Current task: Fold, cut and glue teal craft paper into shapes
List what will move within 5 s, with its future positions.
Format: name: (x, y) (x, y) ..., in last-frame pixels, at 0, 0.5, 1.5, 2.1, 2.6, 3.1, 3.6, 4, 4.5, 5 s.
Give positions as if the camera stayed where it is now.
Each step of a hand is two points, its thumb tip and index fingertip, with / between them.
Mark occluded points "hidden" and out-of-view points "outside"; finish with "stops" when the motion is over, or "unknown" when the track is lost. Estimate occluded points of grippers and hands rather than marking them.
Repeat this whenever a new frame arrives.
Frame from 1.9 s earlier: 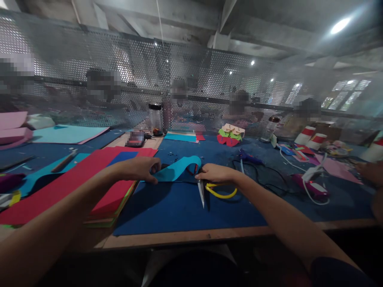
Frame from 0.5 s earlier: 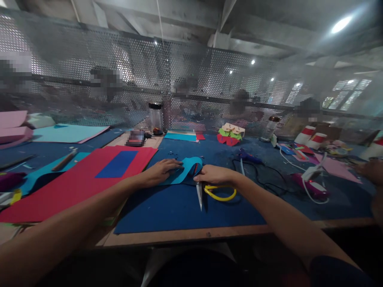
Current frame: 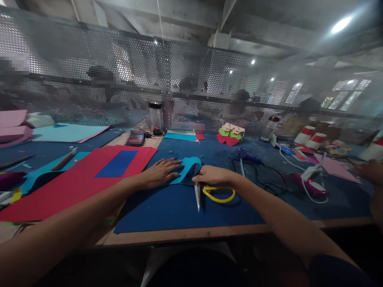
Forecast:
scissors with yellow and red handles: (203, 189) (203, 190) (202, 189) (199, 190) (196, 190) (195, 191) (196, 192) (194, 191) stops
left hand: (178, 174)/(184, 167) (178, 174)/(184, 166) (176, 173)/(181, 163) (176, 172)/(181, 163) (176, 172)/(181, 163) (177, 171)/(181, 162) (167, 179)/(173, 159) stops
right hand: (192, 181)/(202, 184) (192, 181)/(205, 184) (190, 181)/(204, 183) (187, 181)/(201, 183) (184, 181)/(198, 186) (183, 182)/(197, 188) (183, 182)/(198, 186) (182, 182)/(196, 188) (181, 182)/(197, 184) (179, 182)/(195, 185)

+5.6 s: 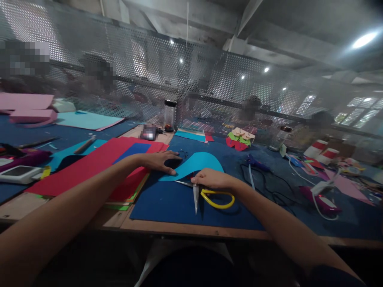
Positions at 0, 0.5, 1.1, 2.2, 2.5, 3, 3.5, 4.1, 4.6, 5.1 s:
scissors with yellow and red handles: (202, 191) (199, 190) (200, 191) (197, 191) (194, 191) (195, 191) (191, 192) stops
left hand: (176, 175)/(182, 159) (175, 175)/(182, 158) (176, 176)/(182, 158) (174, 177)/(181, 158) (174, 177)/(181, 158) (172, 177)/(181, 158) (171, 177)/(181, 158) (171, 178)/(180, 156) (168, 178)/(180, 159) (167, 178)/(180, 158)
right hand: (189, 180)/(205, 183) (188, 180)/(202, 184) (187, 180)/(203, 183) (184, 180)/(199, 186) (183, 180)/(197, 185) (182, 180)/(197, 187) (180, 181)/(194, 188) stops

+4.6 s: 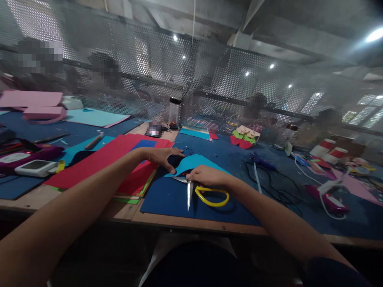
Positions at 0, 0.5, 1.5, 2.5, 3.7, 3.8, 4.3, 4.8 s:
scissors with yellow and red handles: (196, 188) (195, 188) (193, 188) (193, 188) (192, 188) (192, 188) (191, 189) (203, 194)
right hand: (184, 177)/(200, 182) (184, 177)/(200, 182) (183, 177)/(197, 183) (182, 177)/(196, 183) (182, 177)/(195, 184) (182, 177)/(195, 183) (181, 178)/(195, 183) (189, 185)/(205, 188)

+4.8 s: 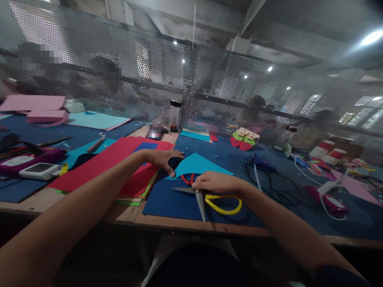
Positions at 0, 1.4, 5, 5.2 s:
scissors with yellow and red handles: (204, 195) (218, 145) (221, 146) (221, 146)
left hand: (174, 178)/(187, 157) (172, 177)/(186, 159) (190, 135)/(190, 132) (194, 154)/(193, 150)
right hand: (191, 186)/(206, 190) (214, 139)/(216, 140) (192, 155)/(190, 150) (215, 167)/(216, 156)

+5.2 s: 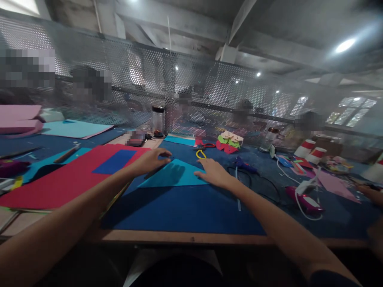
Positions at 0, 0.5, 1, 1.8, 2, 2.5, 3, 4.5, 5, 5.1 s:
flat black rectangular strip: (155, 169) (155, 165) (156, 167) (155, 167) (154, 167) (154, 166) (154, 164) (133, 153) (122, 158) (120, 160)
left hand: (172, 160)/(172, 156) (162, 167)/(163, 161) (160, 172)/(164, 167) (159, 174)/(163, 166) (160, 174)/(163, 166) (160, 173)/(160, 167) (161, 174)/(158, 167) (140, 148)/(138, 145) unknown
right hand: (194, 172)/(196, 161) (197, 177)/(196, 168) (197, 178)/(196, 171) (199, 176)/(196, 172) (199, 176)/(197, 172) (199, 177)/(197, 173) (199, 177)/(197, 173) (197, 176)/(196, 174) (195, 179)/(196, 174) (194, 182)/(194, 173)

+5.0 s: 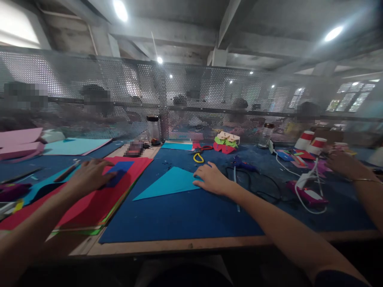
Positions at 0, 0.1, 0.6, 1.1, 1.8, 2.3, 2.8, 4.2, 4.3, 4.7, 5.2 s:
teal craft paper sheet: (174, 182) (174, 182) (183, 179) (183, 180) (183, 180) (181, 181) (181, 182) (179, 186) stops
flat black rectangular strip: (118, 171) (115, 173) (104, 181) stops
right hand: (193, 183)/(194, 178) (192, 187)/(192, 177) (192, 189)/(190, 178) (192, 189)/(190, 181) (191, 183)/(189, 178) (188, 193)/(185, 182) (190, 186)/(188, 185) (197, 203)/(194, 204) (199, 205)/(196, 206) (202, 200)/(200, 202) (205, 205)/(205, 205)

